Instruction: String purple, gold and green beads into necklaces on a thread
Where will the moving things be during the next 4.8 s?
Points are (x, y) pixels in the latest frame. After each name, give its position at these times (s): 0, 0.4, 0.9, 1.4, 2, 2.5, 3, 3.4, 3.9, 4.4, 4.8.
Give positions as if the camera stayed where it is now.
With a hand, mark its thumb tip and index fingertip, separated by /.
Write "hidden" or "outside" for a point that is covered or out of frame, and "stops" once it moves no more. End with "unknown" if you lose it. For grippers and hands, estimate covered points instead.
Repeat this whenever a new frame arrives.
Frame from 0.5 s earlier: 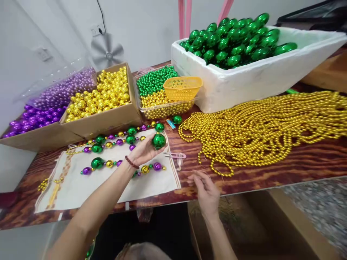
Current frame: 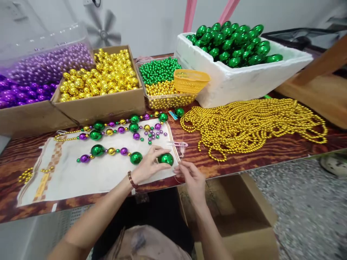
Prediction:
large green oval bead: (166, 160) (172, 163) (171, 158) (156, 140) (157, 141) (161, 146) (168, 154) (185, 166) (182, 161) (176, 166) (177, 165)
long needle with thread: (177, 165) (179, 170) (180, 170) (171, 172) (170, 172) (169, 167) (171, 167) (186, 176) (184, 171) (179, 175) (181, 174)
left hand: (171, 165)/(170, 152) (177, 172)/(172, 150) (170, 157)/(169, 149) (147, 132)/(158, 136) (150, 133)/(157, 135) (157, 143)/(160, 136) (166, 152)/(169, 146) (166, 149)/(168, 147) (167, 134)/(167, 135) (159, 137)/(163, 135) (159, 137)/(161, 136)
right hand: (180, 165)/(178, 164) (179, 168)/(179, 166) (185, 173)/(184, 168) (176, 184)/(173, 181) (174, 183)/(170, 181) (172, 175)/(168, 174) (171, 172)/(167, 168) (182, 173)/(181, 175) (183, 171)/(182, 174) (181, 175)/(180, 180) (182, 174)/(181, 178)

